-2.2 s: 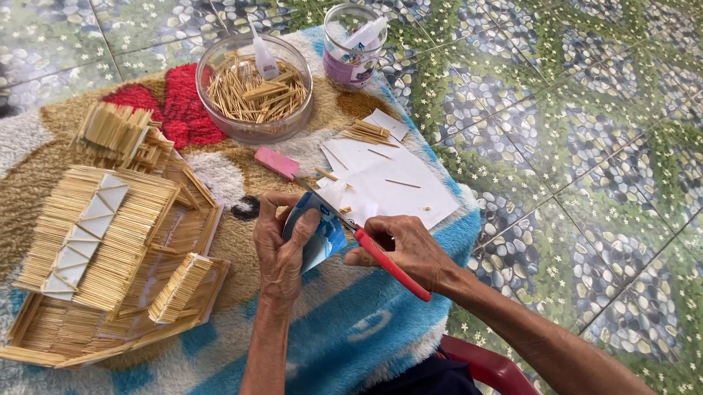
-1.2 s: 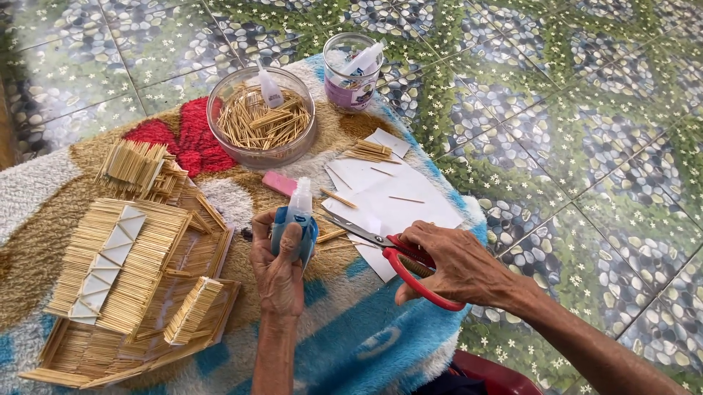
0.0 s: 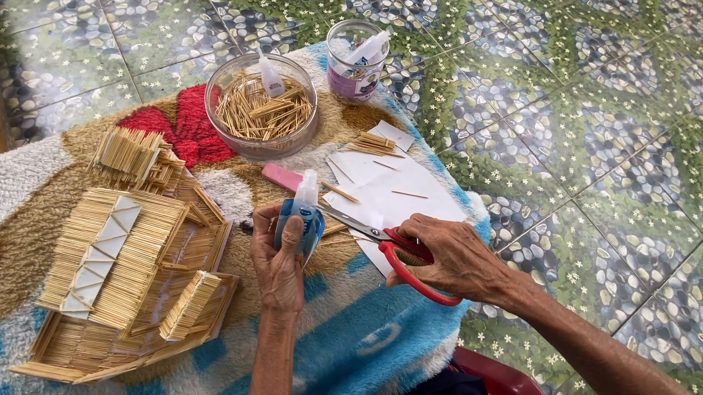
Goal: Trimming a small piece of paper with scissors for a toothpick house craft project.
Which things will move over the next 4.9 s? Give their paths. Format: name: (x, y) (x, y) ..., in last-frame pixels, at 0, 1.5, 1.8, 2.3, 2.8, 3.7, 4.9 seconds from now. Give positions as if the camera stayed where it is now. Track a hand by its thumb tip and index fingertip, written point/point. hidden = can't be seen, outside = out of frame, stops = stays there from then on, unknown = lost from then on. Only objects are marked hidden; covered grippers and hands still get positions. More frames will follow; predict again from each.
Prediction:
red-handled scissors: (388, 240) (386, 234) (381, 227) (373, 224) (373, 229) (363, 235) (361, 238)
blue plastic tube with white nozzle: (301, 219) (304, 219) (309, 220) (318, 224) (318, 230) (322, 243) (316, 248)
left hand: (290, 216)/(285, 212) (307, 215)/(304, 207) (309, 216)/(311, 207) (315, 220)/(318, 212) (315, 221)/(320, 216) (317, 224)/(323, 227) (320, 226)/(326, 232)
right hand: (385, 267)/(399, 248) (381, 294)/(397, 241) (382, 284)/(397, 234) (373, 281)/(387, 228) (369, 250)/(380, 237) (352, 264)/(373, 247) (350, 269)/(375, 252)

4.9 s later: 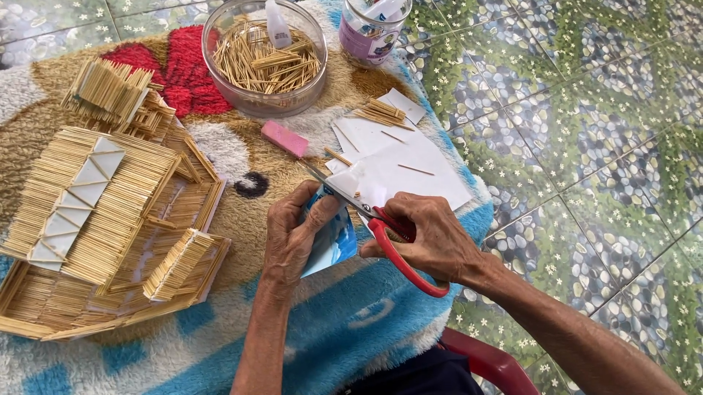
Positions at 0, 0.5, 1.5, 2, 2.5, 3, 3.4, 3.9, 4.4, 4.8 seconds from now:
red-handled scissors: (375, 217) (375, 215) (373, 202) (385, 210) (382, 210) (374, 210) (375, 211) (370, 212) stops
blue plastic tube with white nozzle: (330, 223) (336, 224) (334, 206) (323, 197) (326, 198) (335, 207) (329, 207) (330, 216) (324, 220) (324, 221)
left hand: (338, 199)/(341, 206) (342, 205)/(345, 209) (345, 198)/(324, 180) (326, 189)/(310, 170) (321, 187)/(319, 173) (332, 191)/(325, 181) (328, 191)/(330, 187) (333, 193)/(335, 198) (327, 189)/(331, 199) (328, 193)/(331, 203)
right hand: (362, 248)/(386, 233) (368, 266)/(383, 225) (367, 242)/(382, 208) (391, 274)/(401, 220) (383, 276)/(395, 222) (364, 253)/(386, 226) (365, 238)/(388, 230) (363, 257)/(386, 234) (357, 247)/(384, 241) (358, 259)/(383, 234)

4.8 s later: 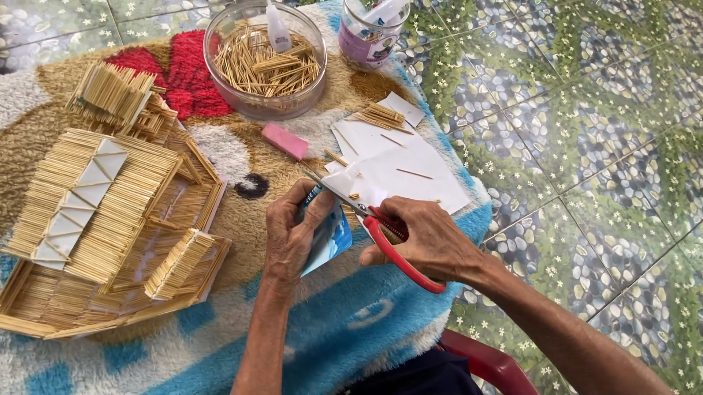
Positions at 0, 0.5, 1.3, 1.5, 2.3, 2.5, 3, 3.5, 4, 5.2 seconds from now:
red-handled scissors: (369, 215) (370, 213) (368, 210) (370, 211) (368, 202) (365, 207) (391, 204) (392, 213) (378, 210) (378, 218)
blue plastic tube with white nozzle: (327, 223) (328, 221) (327, 220) (326, 222) (331, 208) (331, 213) (313, 207) (319, 205) (328, 212) (321, 215)
left hand: (331, 194)/(334, 205) (332, 194)/(334, 199) (330, 193)/(335, 201) (332, 191)/(338, 202) (337, 199)/(316, 181) (336, 199)/(319, 180) (311, 192)/(296, 178) (321, 189)/(317, 180) (329, 191)/(329, 191) (320, 187)/(320, 196)
right hand: (361, 261)/(385, 236) (368, 280)/(383, 227) (369, 263)/(382, 227) (364, 262)/(385, 234) (353, 266)/(378, 209) (370, 272)/(379, 216) (372, 283)/(404, 199) (390, 288)/(406, 221) (375, 266)/(390, 224) (373, 246)/(401, 247)

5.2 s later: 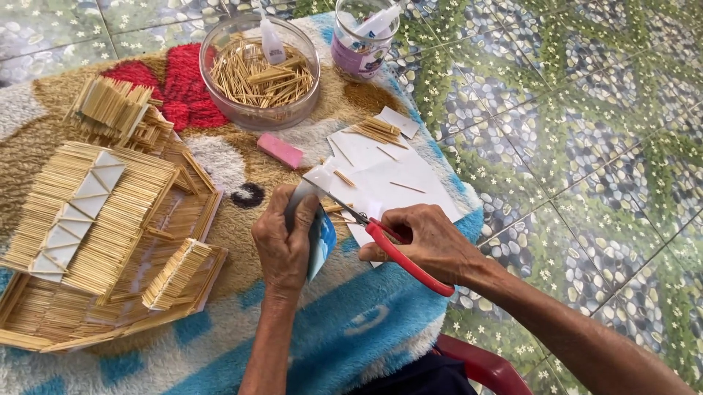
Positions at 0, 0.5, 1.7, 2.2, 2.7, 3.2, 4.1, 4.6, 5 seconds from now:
red-handled scissors: (370, 224) (371, 224) (365, 215) (363, 215) (364, 216) (364, 210) (381, 207) (396, 216) (385, 218)
blue plastic tube with white nozzle: (314, 223) (332, 229) (315, 224) (310, 222) (314, 226) (316, 223) (302, 212) (303, 207) (311, 211)
left hand: (312, 195)/(313, 204) (333, 206)/(325, 202) (323, 199)/(324, 207) (317, 197)/(318, 207) (325, 202)/(327, 207) (323, 202)/(328, 202) (302, 194)/(306, 196) (313, 193)/(311, 195) (317, 194)/(312, 194)
right hand: (365, 251)/(394, 252) (359, 255)/(389, 252) (348, 251)/(376, 226) (350, 245)/(372, 225) (348, 263)/(374, 230) (352, 240)/(372, 211) (386, 267)/(394, 213) (394, 278)/(407, 221) (384, 277)/(401, 224)

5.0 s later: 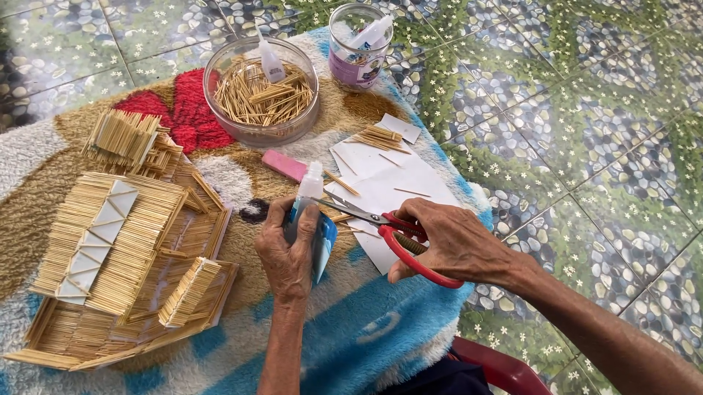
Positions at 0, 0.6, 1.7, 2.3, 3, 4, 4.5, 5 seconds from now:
red-handled scissors: (386, 224) (383, 226) (365, 214) (356, 214) (363, 226) (364, 229) (358, 222) (362, 223)
blue plastic tube with white nozzle: (312, 222) (304, 223) (317, 231) (308, 228) (308, 232) (314, 239) stops
left hand: (317, 205)/(313, 205) (301, 207)/(307, 212) (325, 211)/(326, 217) (316, 207)/(319, 209) (316, 210)/(320, 219) (322, 214)/(330, 220) (319, 213)/(325, 217) (319, 215)/(326, 212)
right hand: (386, 282)/(402, 229) (389, 292)/(396, 231) (370, 280)/(377, 212) (361, 294)/(369, 213) (355, 257)/(377, 238) (354, 263)/(376, 241) (357, 295)/(368, 222) (358, 254)/(371, 229)

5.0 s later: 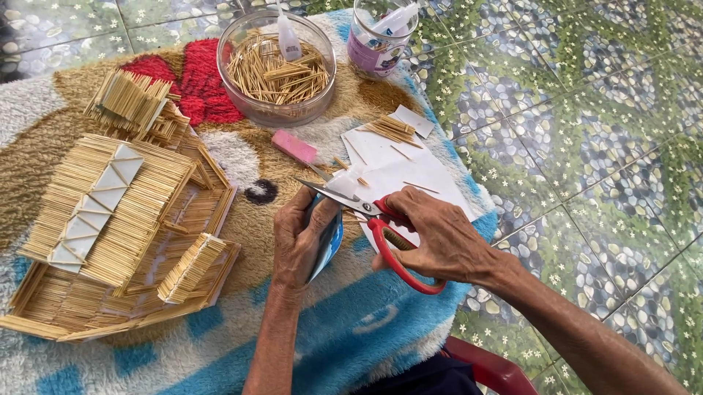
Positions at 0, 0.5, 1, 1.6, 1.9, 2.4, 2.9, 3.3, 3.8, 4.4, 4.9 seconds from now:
red-handled scissors: (378, 215) (384, 222) (379, 221) (377, 224) (377, 223) (379, 222) (385, 216) (380, 219) (385, 216) (377, 203) (365, 201)
left hand: (335, 203)/(340, 201) (340, 202)/(343, 206) (346, 205)/(350, 211) (340, 202)/(344, 208) (338, 199)/(344, 208) (338, 201)/(344, 207) (346, 202)/(350, 207) (340, 202)/(342, 208) (343, 206)/(346, 212) (365, 219)/(333, 186) (338, 195)/(316, 179)
right hand: (373, 246)/(386, 222) (381, 296)/(392, 229) (376, 270)/(391, 234) (373, 255)/(386, 239) (372, 252)/(384, 238) (375, 247)/(387, 236) (383, 239)/(393, 223) (373, 245)/(388, 230) (382, 241)/(396, 223) (374, 257)/(383, 211) (366, 253)/(376, 215)

